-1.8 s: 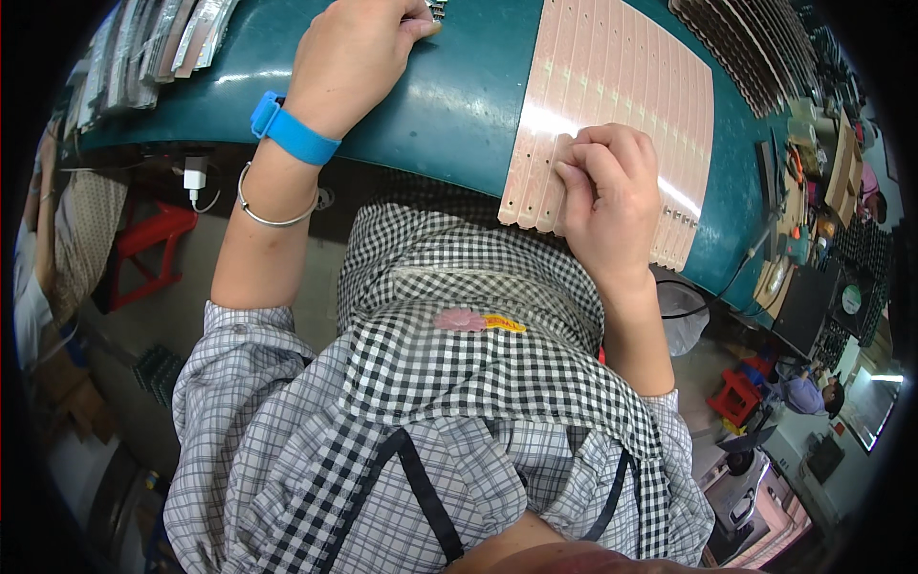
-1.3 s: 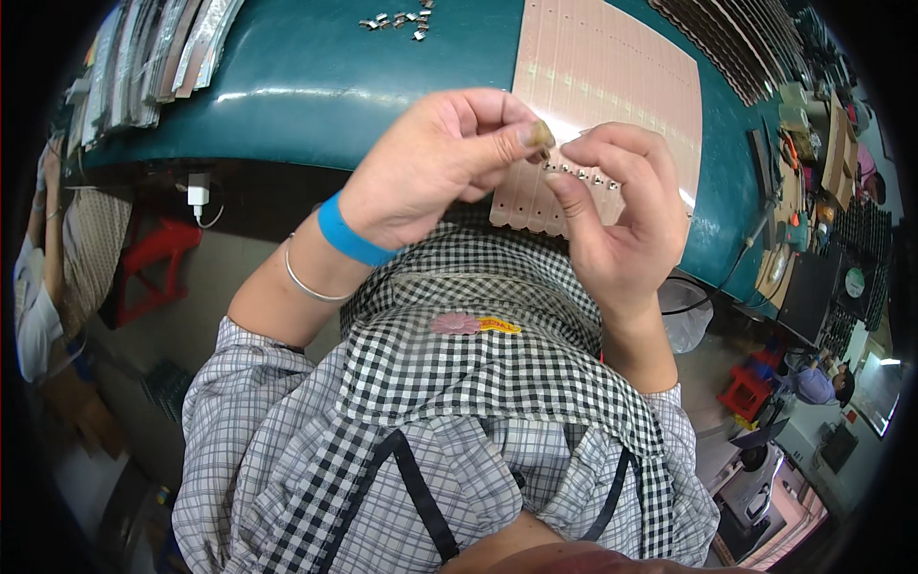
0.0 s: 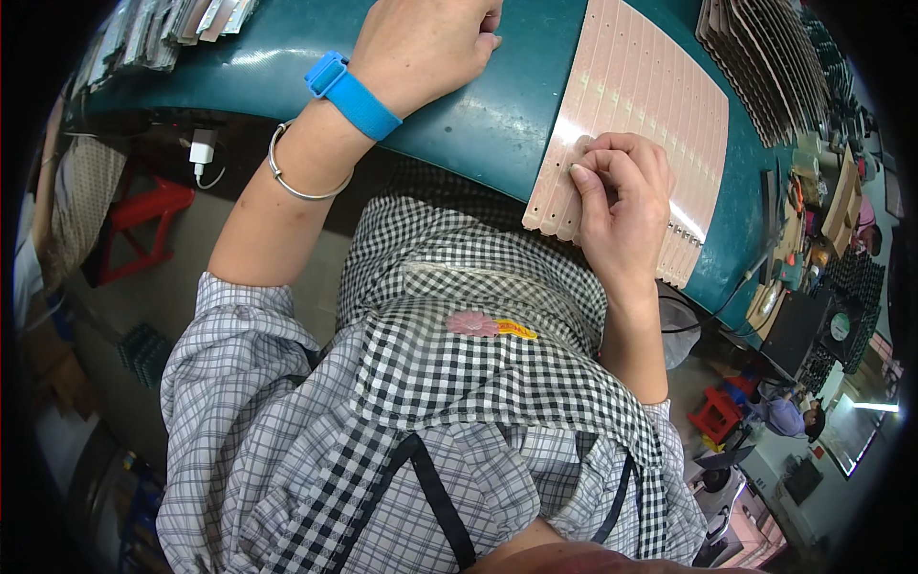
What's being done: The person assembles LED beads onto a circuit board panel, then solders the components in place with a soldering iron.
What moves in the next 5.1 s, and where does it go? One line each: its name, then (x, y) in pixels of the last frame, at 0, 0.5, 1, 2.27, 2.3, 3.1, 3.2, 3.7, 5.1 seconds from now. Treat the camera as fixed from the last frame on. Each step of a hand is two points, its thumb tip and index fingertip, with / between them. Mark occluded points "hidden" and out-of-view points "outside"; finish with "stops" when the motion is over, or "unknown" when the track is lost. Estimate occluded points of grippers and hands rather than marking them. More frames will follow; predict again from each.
LED circuit board panel: (641, 136) (641, 136) (641, 136) (641, 136) (641, 136) (641, 136) (641, 136) (641, 136) (690, 137)
small metal component: hidden hidden hidden hidden hidden hidden hidden (587, 160) (585, 79)
left hand: (490, 32)/(481, 25) (492, 27)/(489, 23) (502, 26)/(506, 20) (530, 124)/(537, 111) (524, 128)/(530, 115) (519, 145)/(529, 136) (517, 162)/(529, 153) (526, 200)/(558, 200) (577, 85)/(606, 66)
right hand: (580, 171)/(592, 167) (584, 172)/(592, 165) (577, 168)/(584, 157) (582, 163)/(592, 159) (578, 164)/(587, 159) (565, 164)/(574, 158) (568, 165)/(576, 159) (736, 265)/(744, 249) (771, 280)/(782, 240)

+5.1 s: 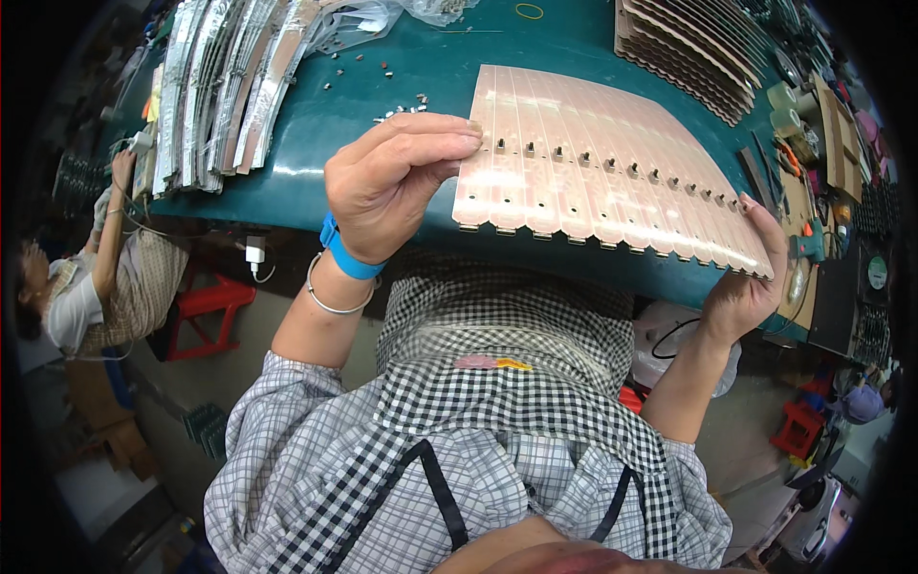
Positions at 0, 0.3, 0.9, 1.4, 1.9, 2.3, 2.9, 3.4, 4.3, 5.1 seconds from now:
small metal component: (501, 146) (498, 140) (493, 142) (497, 139) (492, 131) (496, 133) (479, 132) (492, 134) (478, 139) (484, 142)
left hand: (470, 160)/(474, 139) (472, 147)/(468, 130) (464, 153)/(471, 120) (471, 150)/(487, 132) (458, 142)/(465, 105) (444, 135)/(451, 119) (428, 141)/(431, 122) (438, 135)/(446, 120) (454, 149)/(453, 129) (460, 153)/(459, 133)
right hand: (747, 254)/(757, 209) (748, 263)/(747, 210) (752, 265)/(750, 206) (749, 245)/(746, 202) (749, 235)/(749, 200) (753, 234)/(751, 202) (748, 242)/(752, 198) (708, 267)/(770, 203) (712, 245)/(691, 182) (709, 246)/(674, 183)

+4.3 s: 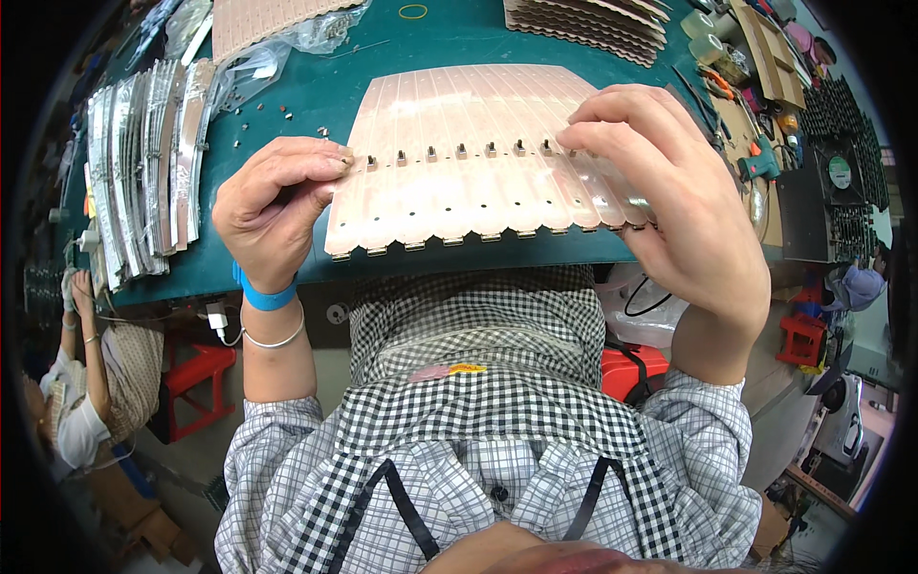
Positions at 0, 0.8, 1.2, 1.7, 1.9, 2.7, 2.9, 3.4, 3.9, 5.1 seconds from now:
LED circuit board panel: (495, 149) (487, 151) (481, 148) (472, 151) (474, 148) (502, 133) (509, 143) (549, 125) (680, 87) (576, 164)
small metal component: (372, 162) (373, 165) (370, 166) (383, 176) (385, 171) (398, 153) (391, 160) hidden hidden hidden
left hand: (346, 182)/(336, 165) (352, 185)/(342, 167) (353, 185)/(342, 167) (366, 196)/(355, 177) (364, 191)/(355, 175) (368, 181)/(342, 155) (375, 169)/(356, 131) (413, 157)/(369, 108) (458, 225)/(450, 198) (584, 327)/(597, 302)
right hand: (636, 198)/(590, 140) (633, 200)/(571, 147) (619, 199)/(530, 135) (596, 217)/(485, 160) (600, 215)/(488, 151) (603, 206)/(603, 173) (634, 193)/(640, 160) (706, 157)/(721, 143) (806, 171)/(803, 175) (656, 222)/(646, 218)

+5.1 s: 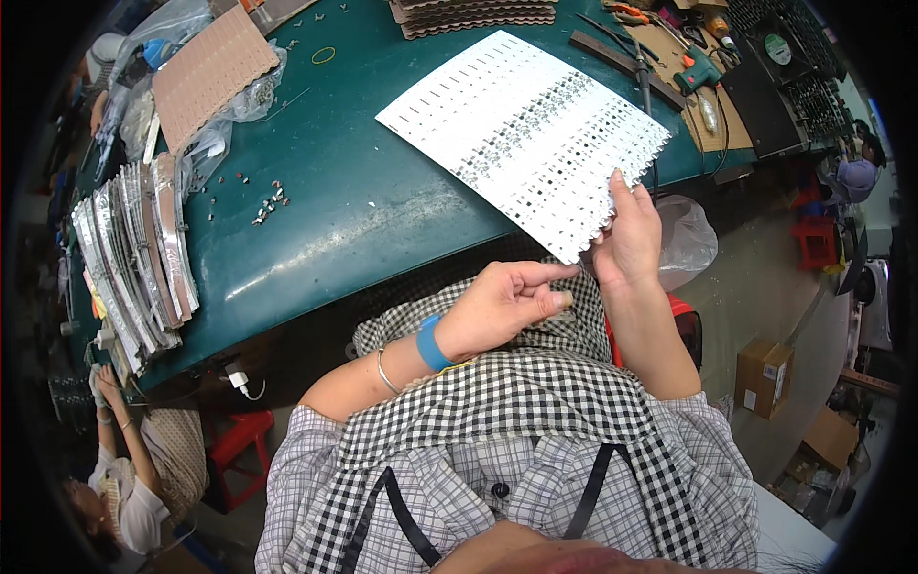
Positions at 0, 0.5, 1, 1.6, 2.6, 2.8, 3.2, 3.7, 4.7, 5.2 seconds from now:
LED circuit board panel: (525, 138) (484, 141) (480, 138) (482, 162) stops
soldering iron: (643, 80) (643, 80) (656, 84) (677, 70) (481, 108) (490, 106) (663, 117) (683, 211) (675, 203) (666, 206)
dark flat metal bar: (625, 67) (625, 67) (625, 67) (639, 65) (464, 170) (466, 170) (472, 157) stops
thin solder wire: hidden hidden hidden hidden (306, 242) (376, 217) (552, 164) (566, 170) (586, 179) (572, 183)
left hand: (570, 299)/(581, 270) (426, 256)/(456, 264) (410, 265)/(438, 274) (359, 300)/(383, 302) (296, 249)/(301, 239) (358, 225)/(351, 224) (508, 171)/(520, 161) (560, 185)/(574, 171) (566, 186)/(574, 173) (553, 187)/(565, 176)
right hand: (619, 170)/(610, 169) (514, 252)/(506, 264) (673, 125)/(651, 97) (667, 87)/(671, 73) (518, 171)/(517, 145) (520, 171)/(520, 147) (690, 168)/(677, 128) (704, 238)/(713, 231) (693, 227)/(705, 223) (688, 230)/(700, 227)

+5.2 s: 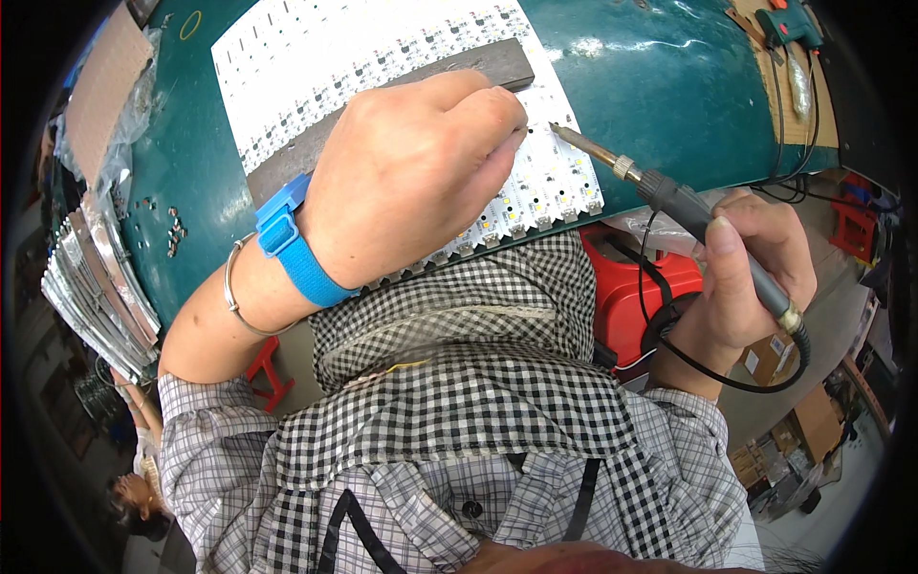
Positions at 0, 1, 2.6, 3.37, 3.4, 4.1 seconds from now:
soldering iron: (683, 210) (695, 207) (671, 208) (649, 209) (652, 209) (636, 205)
thin solder wire: (529, 131) (518, 130) (501, 149) (509, 135) (506, 136) (478, 146)
left hand: (501, 137)/(516, 122) (480, 140)/(483, 125) (466, 152)/(472, 149) (472, 153)/(476, 140) (472, 153)/(475, 143) (441, 158)/(437, 154)
right hand: (711, 223)/(729, 220) (732, 234)/(750, 230) (712, 236)/(731, 233) (686, 226)/(707, 227) (693, 227)/(711, 227) (646, 224)/(680, 207)

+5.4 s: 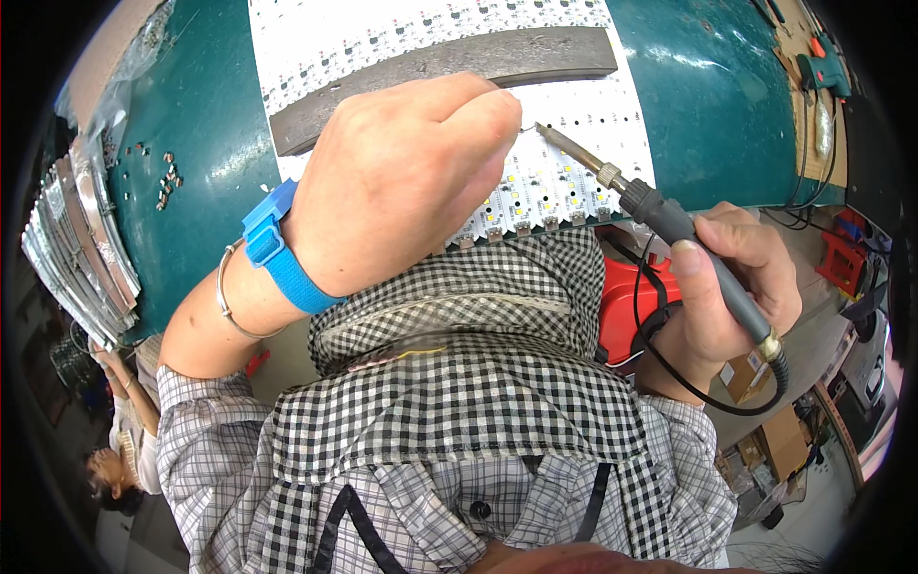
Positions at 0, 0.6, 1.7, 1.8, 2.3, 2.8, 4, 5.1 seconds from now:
soldering iron: (663, 218) (692, 229) (663, 211) (691, 222) (665, 218) (641, 217) (627, 215) (624, 219)
thin solder wire: (526, 131) (505, 132) (524, 125) (532, 127) (489, 135) (504, 131) (470, 141) (432, 147)
left hand: (491, 139)/(492, 135) (470, 143)/(461, 141) (497, 136)/(497, 126) (491, 138)/(490, 130) (456, 142)/(458, 138) (471, 143)/(466, 138) (438, 148)/(432, 144) (407, 153)/(397, 155)
right hand: (672, 237)/(710, 230) (701, 254)/(737, 244) (683, 234)/(713, 225) (701, 243)/(731, 233) (683, 245)/(717, 232) (655, 237)/(693, 228) (647, 237)/(682, 228) (645, 251)/(685, 231)

